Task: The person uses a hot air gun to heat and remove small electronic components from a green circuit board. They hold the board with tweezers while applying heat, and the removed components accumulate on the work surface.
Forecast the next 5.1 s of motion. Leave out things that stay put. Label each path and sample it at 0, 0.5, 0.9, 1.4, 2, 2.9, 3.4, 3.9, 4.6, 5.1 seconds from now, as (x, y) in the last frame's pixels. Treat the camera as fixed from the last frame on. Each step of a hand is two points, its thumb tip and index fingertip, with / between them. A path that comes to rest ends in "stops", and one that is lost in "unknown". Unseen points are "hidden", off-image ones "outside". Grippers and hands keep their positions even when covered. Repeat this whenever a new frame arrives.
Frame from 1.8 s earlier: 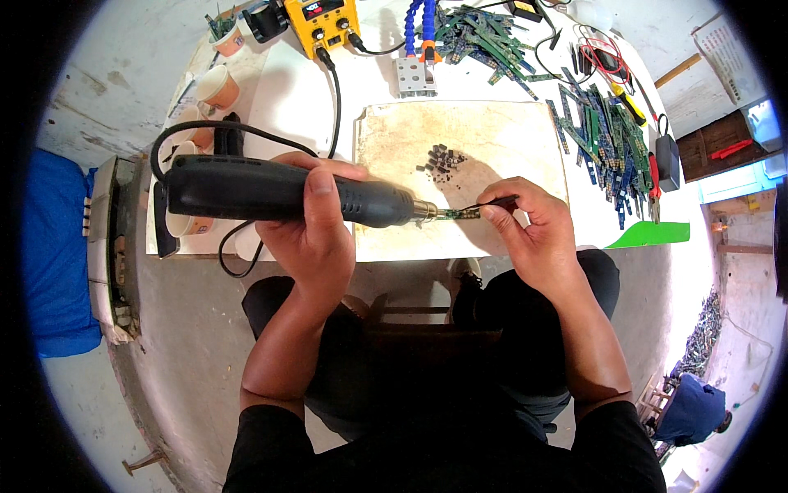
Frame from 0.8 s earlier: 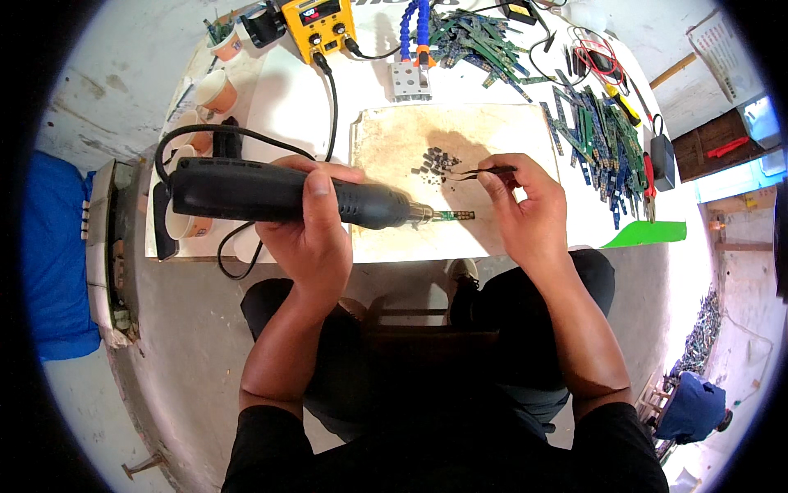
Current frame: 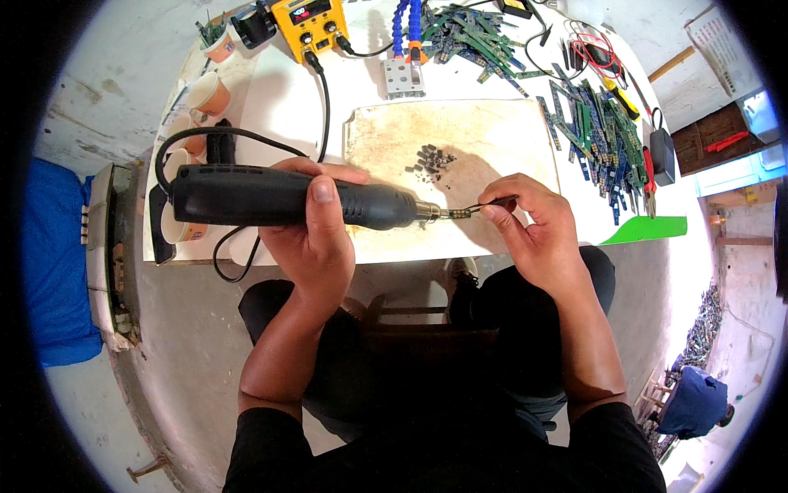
black tweezers: (490, 203) (487, 204) (487, 203) (488, 203) (487, 203) (489, 200) (488, 199) (482, 163) (495, 199) (499, 200)
right hand: (490, 212)/(492, 205) (489, 211)/(489, 205) (487, 211)/(489, 204) (488, 210)/(489, 203) (488, 209)/(488, 202) (488, 207)/(488, 201) (487, 205)/(489, 198) (486, 171)/(489, 161) (496, 205)/(496, 200) (497, 206)/(500, 200)

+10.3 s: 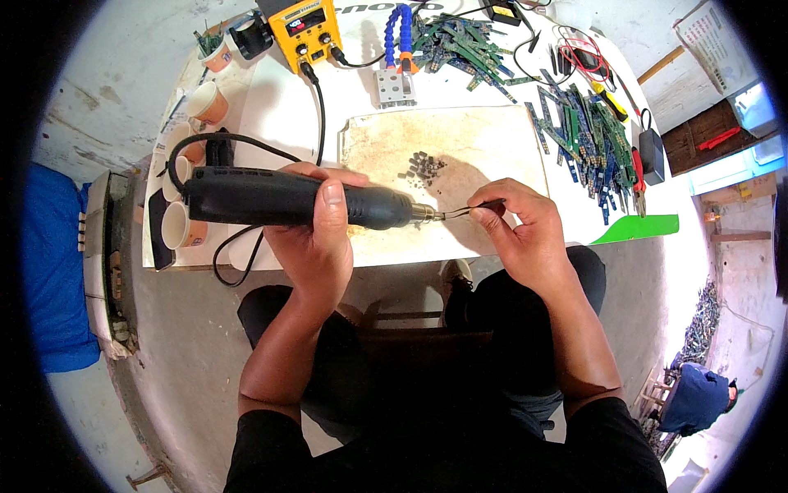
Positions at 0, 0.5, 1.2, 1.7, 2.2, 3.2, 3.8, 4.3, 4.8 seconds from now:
black hot air gun: (299, 201) (296, 201) (297, 200) (296, 200) (293, 201) (248, 199) (245, 198) (235, 195) (229, 189)
black tweezers: (474, 207) (474, 208) (475, 207) (475, 206) (478, 203) (464, 214) (452, 216) (425, 210) (464, 211)
narrow green circuit board: (433, 217) (433, 217) (433, 217) (433, 217) (433, 217) (403, 221) (399, 221) (389, 222) (416, 223)
left hand: (328, 183)/(326, 174) (323, 182)/(323, 172) (330, 184)/(323, 172) (324, 183)/(324, 172) (320, 184)/(323, 171) (249, 174)/(264, 172) (254, 172)/(270, 168) (243, 170)/(258, 161) (240, 161)/(251, 160)
right hand: (479, 214)/(479, 207) (480, 213)/(479, 207) (480, 212)/(479, 206) (479, 211)/(478, 204) (480, 209)/(480, 202) (457, 222)/(455, 213) (446, 224)/(445, 214) (433, 216)/(427, 209) (466, 213)/(465, 207)

